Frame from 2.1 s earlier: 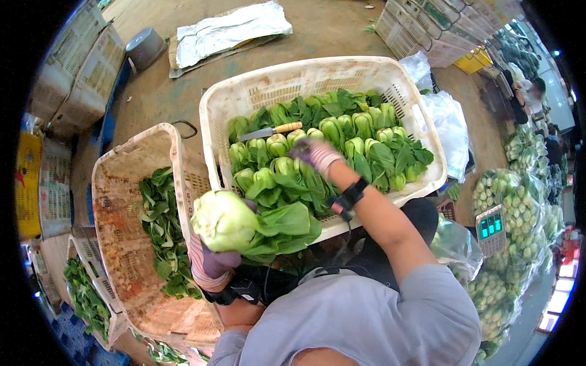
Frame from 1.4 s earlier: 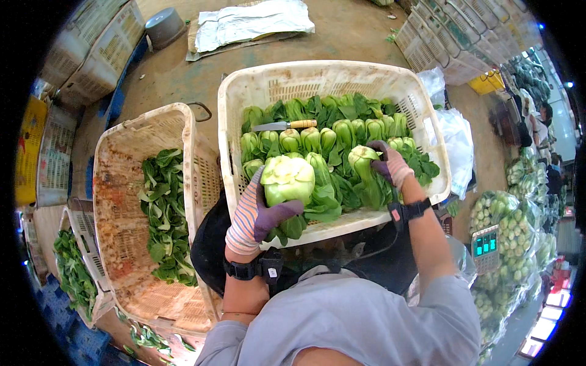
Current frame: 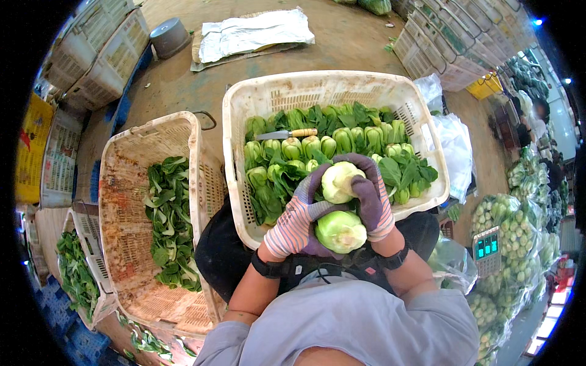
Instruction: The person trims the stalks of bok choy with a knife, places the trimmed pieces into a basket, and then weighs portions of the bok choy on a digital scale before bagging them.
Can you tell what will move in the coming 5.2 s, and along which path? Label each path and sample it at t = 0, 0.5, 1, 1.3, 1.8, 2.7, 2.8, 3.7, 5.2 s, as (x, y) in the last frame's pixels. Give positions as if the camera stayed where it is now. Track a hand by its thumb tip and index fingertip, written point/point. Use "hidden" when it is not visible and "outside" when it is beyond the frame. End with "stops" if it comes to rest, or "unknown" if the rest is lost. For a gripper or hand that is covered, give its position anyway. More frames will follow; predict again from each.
bok choy head: (341, 231) (339, 229) (332, 227) (334, 232) (312, 216) (473, 330) (467, 327) hidden hidden
bok choy head: (342, 182) (344, 182) (343, 180) (331, 182) (308, 165) (488, 313) (479, 309) hidden hidden
clear plastic bag of bok choy: (452, 264) (452, 264) (452, 264) (452, 264) (452, 264) (452, 264) (465, 294) (463, 265) (437, 227)
left hand: (340, 253)/(349, 200) (338, 257)/(348, 201) (331, 260)/(345, 204) (331, 260)/(346, 209) (317, 251)/(323, 195) (458, 290)/(482, 255) (452, 274)/(465, 256) (464, 299)/(469, 286) (355, 138)/(358, 140)
right hand: (354, 183)/(344, 160) (364, 170)/(345, 159) (369, 167)/(346, 159) (355, 172)/(338, 158) (326, 188)/(321, 152) (456, 332)/(469, 316) (447, 329)/(469, 314) (439, 274)/(442, 270) (418, 175)/(414, 164)

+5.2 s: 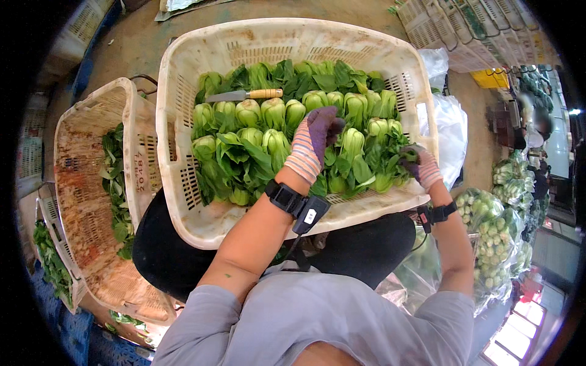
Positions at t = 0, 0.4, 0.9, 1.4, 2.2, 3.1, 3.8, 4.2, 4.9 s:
bok choy head: (385, 174) (396, 176) (389, 177) (390, 162) (320, 114) (350, 183) (301, 270) (287, 288) (301, 238)
bok choy head: hidden hidden hidden hidden (415, 136) (413, 168) (365, 285) (338, 320) hidden
left hand: (331, 110)/(335, 111) (360, 135)/(358, 134) (382, 151)/(383, 193) (383, 163)/(388, 141) (284, 90)/(322, 85) (337, 181)/(376, 153) (298, 266)/(332, 251) (271, 279)/(308, 272) (277, 244)/(315, 211)
right hand: (404, 162)/(402, 149) (428, 167)/(428, 159) (396, 192)/(401, 144) (403, 175)/(394, 150) (436, 155)/(426, 144) (453, 218)/(474, 195) (372, 311)/(368, 300) (353, 335)/(366, 316) (318, 256)/(321, 197)

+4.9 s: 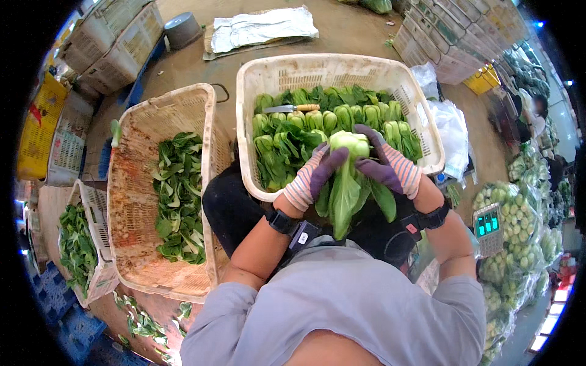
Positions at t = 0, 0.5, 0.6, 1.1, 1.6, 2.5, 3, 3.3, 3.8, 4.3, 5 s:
bok choy head: (348, 157) (394, 181) (392, 200) (385, 205) (365, 181) (372, 215) (375, 222) (379, 221) (374, 220) (373, 214) (334, 160)
bok choy leaf: hidden hidden hidden (405, 144) (167, 192) hidden hidden hidden hidden hidden hidden
bok choy leaf: hidden hidden hidden hidden hidden hidden hidden hidden (411, 256) (390, 155) hidden
left hand: (335, 146)/(354, 144) (380, 172)/(395, 169) (383, 177)/(398, 178) (385, 196)/(398, 186) (352, 160)/(367, 161) (363, 196)/(378, 184) (369, 204)/(386, 200) (371, 211)/(388, 201) (368, 208)/(395, 220) (367, 225)/(385, 203) (341, 181)/(338, 141)
right hand: (361, 162)/(356, 129) (406, 180)/(405, 148) (407, 195)/(398, 169) (389, 171)/(382, 161) (368, 180)/(359, 151) (375, 200)/(373, 185) (389, 200)/(385, 191) (384, 218)/(380, 197) (383, 221)/(379, 189) (372, 169)/(370, 165) (355, 192)/(363, 182)

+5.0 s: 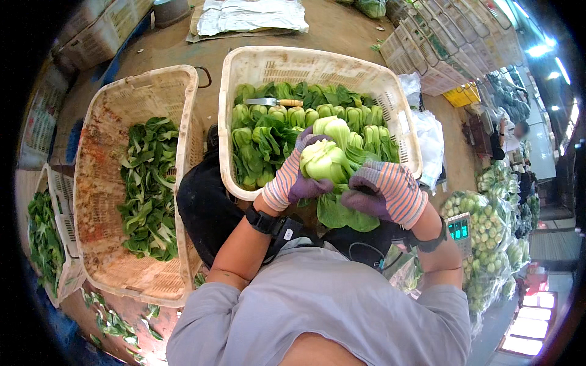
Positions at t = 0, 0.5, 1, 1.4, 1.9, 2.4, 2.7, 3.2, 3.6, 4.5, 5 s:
bok choy head: (323, 162) (331, 174) (371, 199) (375, 184) (353, 155) (345, 155) (350, 169) (362, 170) (425, 248) (413, 283) hidden
bok choy head: (332, 133) (326, 126) (341, 171) (341, 172) (341, 181) (345, 179) (346, 191) (333, 189) (407, 266) (411, 273) hidden
clear plastic bag of bok choy: (407, 270) (407, 270) (407, 270) (407, 270) (407, 270) (407, 270) (407, 270) (407, 270) (407, 270) (420, 265) (417, 255)
bok choy leaf: hidden hidden hidden hidden hidden hidden (386, 226) (157, 154) hidden hidden hidden
left hand: (327, 185)/(330, 144) (346, 198)/(338, 147) (333, 182)/(324, 128) (342, 173)/(343, 148) (346, 199)/(345, 156) (353, 195)/(338, 162) (355, 211)/(343, 174) (327, 195)/(338, 156) (389, 286)/(423, 227) (403, 273)/(421, 276) (411, 282)/(424, 281)
right hand: (349, 199)/(356, 189) (386, 217)/(388, 195) (355, 220)/(356, 177) (377, 192)/(365, 171) (362, 167)/(359, 149) (350, 207)/(356, 168) (371, 200)/(363, 183) (367, 166)/(388, 123) (420, 266)/(408, 239) (436, 292)/(440, 290) (428, 282)/(429, 283)

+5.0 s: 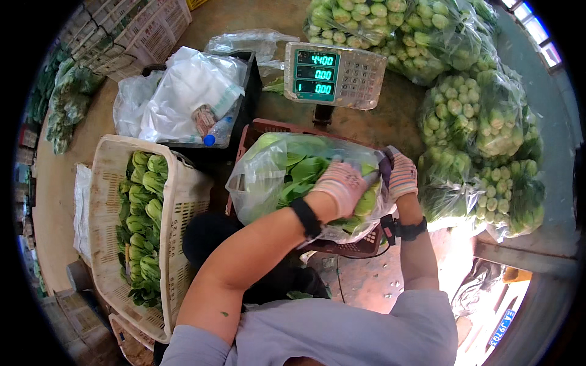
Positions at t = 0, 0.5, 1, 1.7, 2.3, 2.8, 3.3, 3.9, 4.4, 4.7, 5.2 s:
wooden-handled knife: (128, 262) (128, 262) (128, 262) (128, 262) (128, 262) (128, 262) (128, 262) (128, 262) (128, 262) (128, 262) (118, 273)
bok choy head: hidden hidden hidden hidden hidden (156, 202) (124, 247) (129, 310) (143, 292) (133, 303) (123, 334)
clear plastic bag of bok choy: (307, 183) (304, 185) (302, 179) (317, 192) (246, 230) (246, 230) (246, 230) (246, 230) (246, 230) hidden hidden
bok choy leaf: hidden hidden hidden hidden hidden hidden hidden hidden (122, 307) (133, 365) hidden
left hand: (351, 206)/(373, 173) (364, 196)/(371, 160) (378, 194)/(376, 166) (264, 173)/(262, 155) (187, 318)/(192, 298) (127, 307)/(130, 297) (130, 302)/(128, 292) (141, 312)/(121, 307) (148, 303)/(136, 289) (132, 305)/(130, 299) (121, 331)/(126, 337)
right hand: (383, 159)/(389, 153) (388, 159)/(390, 152) (374, 152)/(378, 149) (345, 186)/(337, 170) (317, 196)/(310, 174) (141, 210)/(145, 192) (127, 259)/(115, 236) (136, 315)/(116, 311) (117, 303)/(117, 305) (92, 332)/(91, 331) (129, 239)/(132, 231)

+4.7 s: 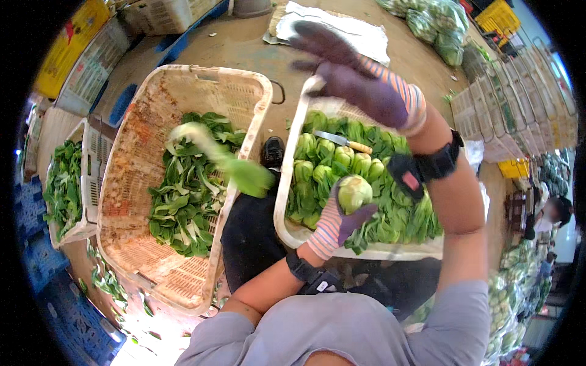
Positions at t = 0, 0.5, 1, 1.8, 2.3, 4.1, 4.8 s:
wooden-handled knife: (345, 142) (345, 132) (344, 119) (211, 230) (205, 233) (363, 138) (369, 143)
bok choy head: (354, 195) (326, 181) (207, 222) (188, 230) (193, 228) (263, 159) (296, 171)
left hand: (369, 208)/(351, 182) (349, 194)/(300, 166) (236, 230)/(192, 196) (216, 239)/(178, 218) (214, 240)/(181, 225) (253, 147)/(279, 139) (287, 168)/(295, 150)
right hand: (326, 82)/(306, 60) (366, 144)/(369, 145) (345, 141)/(346, 132) (230, 252)/(220, 235) (226, 236)/(210, 225) (368, 148)/(371, 141) (387, 191)/(373, 163)

